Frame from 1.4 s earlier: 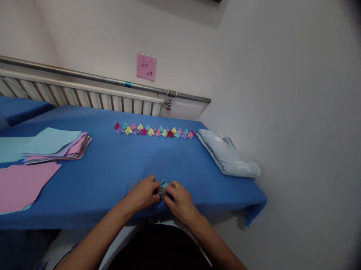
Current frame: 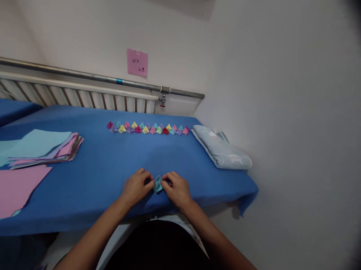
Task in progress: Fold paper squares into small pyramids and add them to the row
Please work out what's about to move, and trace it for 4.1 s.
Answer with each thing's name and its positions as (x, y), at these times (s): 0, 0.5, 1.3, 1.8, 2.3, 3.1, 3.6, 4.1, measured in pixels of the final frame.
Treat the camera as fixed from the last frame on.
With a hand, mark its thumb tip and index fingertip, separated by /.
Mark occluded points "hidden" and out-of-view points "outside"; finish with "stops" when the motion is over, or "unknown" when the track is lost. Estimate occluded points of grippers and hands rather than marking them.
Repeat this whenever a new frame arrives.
light blue origami pyramid: (158, 184) (158, 184) (157, 183) (157, 184) (158, 181) (145, 173) (136, 168) (137, 169)
left hand: (153, 180)/(152, 182) (154, 178)/(154, 181) (151, 191)/(153, 190) (152, 184)/(153, 183) (158, 181)/(154, 184) (155, 179)/(158, 181) (128, 160)/(134, 162) (137, 173)/(137, 174)
right hand: (163, 181)/(161, 181) (162, 179)/(161, 181) (162, 191)/(158, 189) (171, 180)/(168, 181) (171, 181)/(168, 181) (171, 180)/(168, 182) (170, 177)/(169, 179) (150, 169)/(145, 167)

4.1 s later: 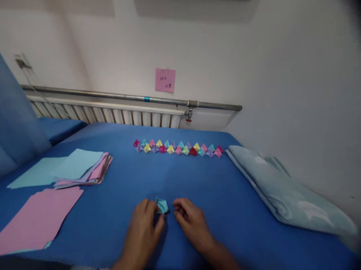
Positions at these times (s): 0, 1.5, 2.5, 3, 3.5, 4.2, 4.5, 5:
light blue origami pyramid: (162, 206) (141, 167) (132, 149) (132, 148) (132, 148) stops
left hand: (161, 212)/(161, 213) (136, 167)/(138, 169) (130, 148)/(130, 147) (131, 147)/(131, 147) (131, 147)/(131, 147) (129, 146)/(129, 143) (134, 147)/(133, 146) (155, 164)/(158, 167)
right hand: (177, 210)/(172, 207) (169, 164)/(166, 166) (169, 165)/(166, 167) (169, 164)/(166, 167) (169, 164)/(165, 167) (169, 165)/(166, 167) (169, 168)/(165, 167) (169, 167)/(164, 170)

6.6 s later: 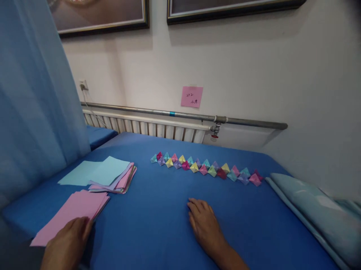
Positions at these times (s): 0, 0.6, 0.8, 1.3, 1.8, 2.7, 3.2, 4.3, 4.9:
pink paper square: (72, 214) (75, 210) (72, 213) (160, 229) outside outside outside stops
left hand: (93, 220)/(93, 220) (82, 216)/(84, 222) (74, 218)/(78, 222) (151, 265)/(155, 268) outside (183, 265)/outside (182, 254)/(175, 269) (182, 253)/outside (181, 250)/outside
right hand: (195, 211)/(187, 205) (191, 211)/(187, 203) (190, 211)/(187, 203) (205, 233)/(199, 209) outside outside outside outside outside

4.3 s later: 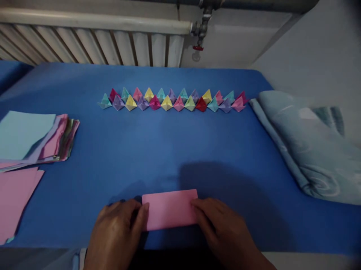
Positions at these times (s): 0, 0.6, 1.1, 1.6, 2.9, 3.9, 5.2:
pink paper square: (170, 209) (169, 209) (171, 210) (179, 208) (178, 215) (169, 222) (159, 232)
left hand: (147, 204)/(143, 215) (146, 201)/(141, 217) (148, 204)/(144, 208) (156, 211)/(168, 201) (175, 218)/(168, 208) (176, 250)/(177, 235) (153, 256)/(162, 246)
right hand: (202, 207)/(192, 206) (202, 207)/(192, 208) (202, 207)/(193, 210) (201, 208)/(193, 210) (189, 266)/(186, 236) (184, 242)/(183, 215) (192, 256)/(184, 248)

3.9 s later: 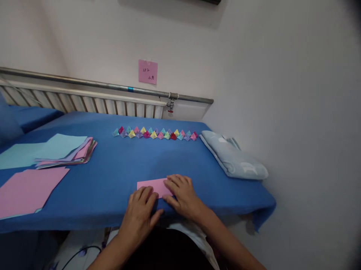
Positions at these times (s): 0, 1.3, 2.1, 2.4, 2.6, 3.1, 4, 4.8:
pink paper square: (155, 187) (149, 192) (147, 189) stops
left hand: (158, 206)/(159, 195) (145, 204)/(150, 201) (146, 203)/(151, 202) (148, 200)/(149, 201) (148, 197)/(147, 200) (149, 195)/(146, 199) (150, 193)/(145, 197) (144, 201)/(159, 196)
right hand: (163, 197)/(162, 184) (167, 205)/(163, 203) (169, 199)/(167, 200) (169, 196)/(167, 199) (169, 195)/(168, 199) (170, 195)/(169, 198) (170, 196)/(170, 198) (172, 196)/(170, 195)

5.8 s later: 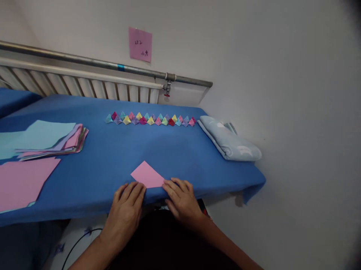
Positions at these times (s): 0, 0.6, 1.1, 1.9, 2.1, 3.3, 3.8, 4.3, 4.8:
pink paper square: (147, 176) (164, 197) (159, 189) (160, 181) (160, 180) (161, 177) stops
left hand: (136, 199)/(148, 188) (151, 198)/(153, 200) (145, 185)/(155, 184) (156, 193)/(162, 187) (155, 192)/(160, 190) (156, 185)/(157, 187) (157, 186)/(159, 186) (158, 182)/(158, 186) (158, 182)/(157, 186)
right hand: (168, 198)/(161, 186) (178, 188)/(171, 189) (152, 164)/(145, 165) (172, 190)/(166, 185) (174, 187)/(170, 184) (178, 180)/(176, 181) stops

